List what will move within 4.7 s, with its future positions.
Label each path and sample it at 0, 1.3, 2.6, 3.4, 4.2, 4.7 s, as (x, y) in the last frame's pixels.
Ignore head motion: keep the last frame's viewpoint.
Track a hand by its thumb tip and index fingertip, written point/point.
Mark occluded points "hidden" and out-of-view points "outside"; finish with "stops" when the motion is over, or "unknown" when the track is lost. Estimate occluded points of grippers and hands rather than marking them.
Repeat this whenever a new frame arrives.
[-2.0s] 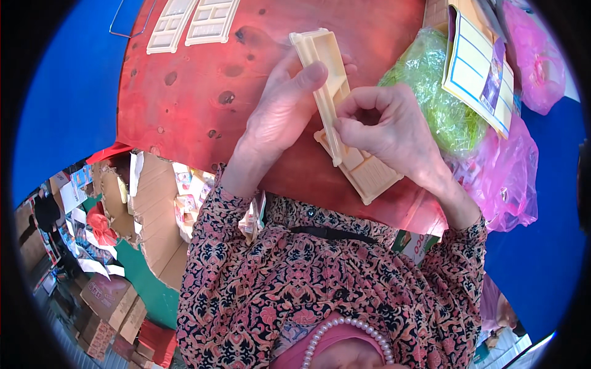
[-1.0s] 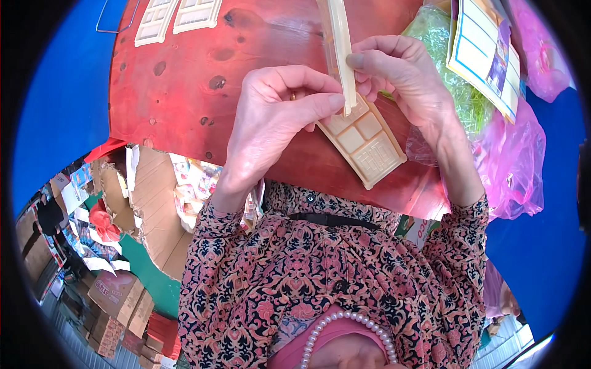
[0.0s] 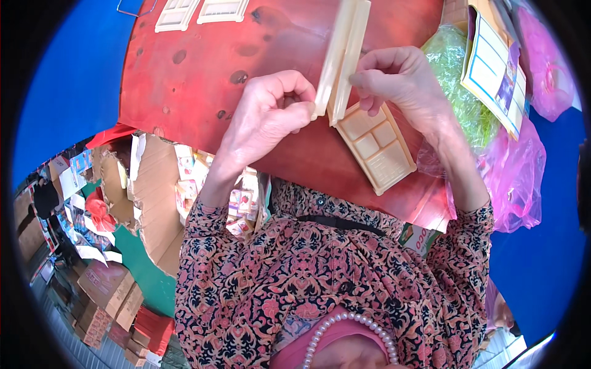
cream plastic compartment tray: (177, 11) (177, 11) outside (182, 4) stops
cream plastic compartment tray: (223, 7) (223, 7) outside outside stops
cream plastic compartment tray: (333, 55) outside (260, 0) stops
cream plastic compartment tray: (351, 60) (363, 15) (322, 1) (313, 4) (313, 10) (313, 10)
stack of cream plastic trays: (374, 146) (374, 146) (374, 146) (374, 146) (363, 151) (339, 117)
left hand: (312, 107)/(311, 109) (272, 27)/(282, 16) (219, 13)/outside (223, 21)/(213, 6) (327, 118)/(331, 98) (273, 73)/(356, 71)
right hand: (355, 76)/(354, 83) (345, 43)/(350, 31) (305, 24)/(305, 1) (349, 38)/(354, 20) (377, 141)/(381, 131) (385, 162)/(371, 145)

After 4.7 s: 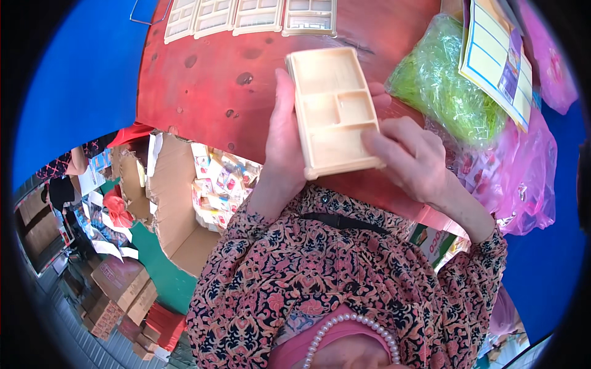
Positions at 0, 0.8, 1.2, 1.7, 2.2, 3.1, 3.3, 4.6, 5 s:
stack of cream plastic trays: (333, 111) (331, 89) (332, 95) (332, 92) (321, 92) (348, 137) stops
cream plastic compartment tray: hidden hidden hidden hidden (348, 91) (354, 74) (350, 76) (261, 103) (211, 110)
cream plastic compartment tray: hidden hidden hidden hidden (356, 89) (363, 75) (359, 77) (284, 94) (297, 85)
left hand: (272, 72)/(352, 67) (283, 71)/(345, 66) (291, 66)/(340, 70) (333, 73)/(340, 64) (318, 75)/(337, 70) (360, 108)/(360, 106) (354, 107)/(357, 107) (305, 133)/(307, 130) (216, 134)/(222, 132)
right hand: (385, 156)/(368, 138) (353, 142)/(353, 144) (356, 139)/(356, 143) (365, 126)/(360, 129) (370, 118)/(366, 119) (380, 117)/(378, 121) (375, 120)/(372, 122) (336, 130)/(336, 133) (330, 118)/(333, 127)

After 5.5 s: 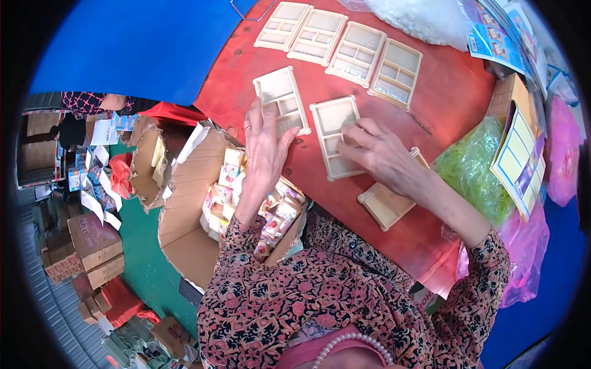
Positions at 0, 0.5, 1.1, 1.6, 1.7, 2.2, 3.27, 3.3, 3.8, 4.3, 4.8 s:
stack of cream plastic trays: (394, 192) (394, 192) (394, 192) (394, 192) (394, 192) (394, 192) (399, 187) (399, 187) (399, 194) (415, 191) (420, 196)
cream plastic compartment tray: (282, 102) (273, 86) (253, 93) (259, 95) (257, 89) (258, 79) stops
cream plastic compartment tray: (339, 137) (323, 120) (310, 111) (304, 112) (297, 105) (293, 96) stops
left hand: (289, 126)/(271, 107) (262, 116)/(262, 91) (265, 114)/(253, 100) (233, 124)/(244, 108) (229, 117)/(243, 100) (223, 103)/(241, 83) (374, 197)/(375, 177) (375, 197)/(375, 177) (407, 208)/(405, 182) (426, 214)/(418, 169) (431, 193)/(428, 175)
right hand: (360, 156)/(351, 145) (320, 136)/(317, 121) (301, 125)/(305, 115) (308, 125)/(304, 118) (300, 118)/(298, 112) (294, 108)/(294, 105) (400, 220)/(408, 217) (401, 217)/(411, 215) (406, 210)/(416, 212) (435, 185)/(428, 180) (440, 191)/(435, 192)

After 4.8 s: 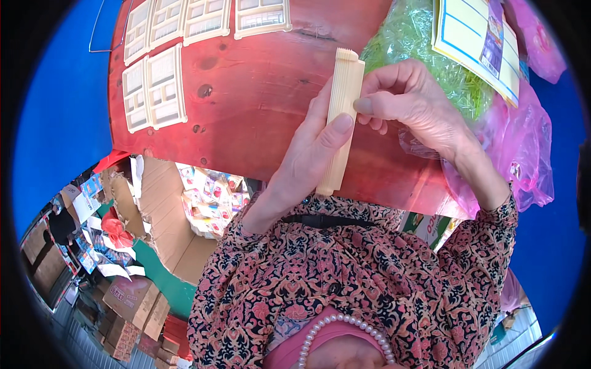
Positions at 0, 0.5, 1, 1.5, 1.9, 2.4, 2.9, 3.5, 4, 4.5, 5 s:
stack of cream plastic trays: (340, 122) (344, 123) (317, 117) (353, 131) (353, 148) stops
cream plastic compartment tray: hidden hidden (353, 120) (377, 106) (358, 118) (328, 124) (326, 122) (323, 123) (325, 126) (285, 121) (238, 88)
cream plastic compartment tray: hidden hidden (363, 120) (390, 110) (362, 119) (329, 122) (326, 122) (324, 122) (325, 125) (306, 117) (308, 92)
left hand: (347, 114)/(349, 90) (346, 126)/(342, 86) (308, 113)/(323, 85) (343, 125)/(340, 101) (347, 121)/(352, 116) (310, 111)/(317, 111) (303, 108)/(313, 107) (302, 106)/(309, 106) (302, 108)/(309, 108) (269, 113)/(271, 112) (194, 97)/(194, 92)
right hand: (361, 106)/(357, 109) (363, 102)/(362, 107) (369, 95)/(372, 101) (404, 82)/(401, 87) (367, 97)/(371, 97) (330, 104)/(336, 110) (325, 102)/(330, 106) (321, 103)/(325, 106) (322, 103)/(324, 107) (313, 103)/(320, 108) (294, 68)/(305, 78)

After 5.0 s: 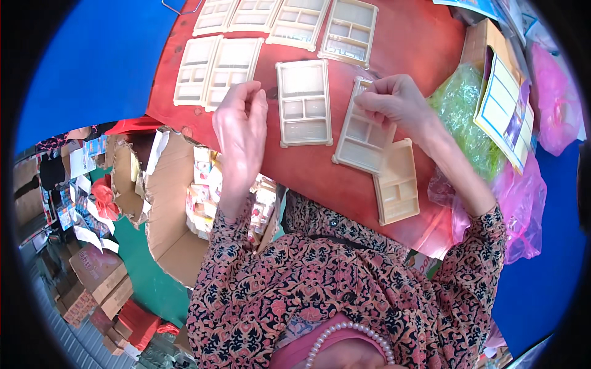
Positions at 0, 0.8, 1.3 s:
cream plastic compartment tray: (305, 102) (280, 84) (282, 83)
cream plastic compartment tray: (367, 126) (328, 106) (328, 96)
left hand: (261, 95)/(261, 91) (269, 103)/(285, 83) (264, 100)/(286, 84)
right hand: (361, 102)/(367, 114) (344, 104)/(346, 103) (342, 96)/(346, 92)

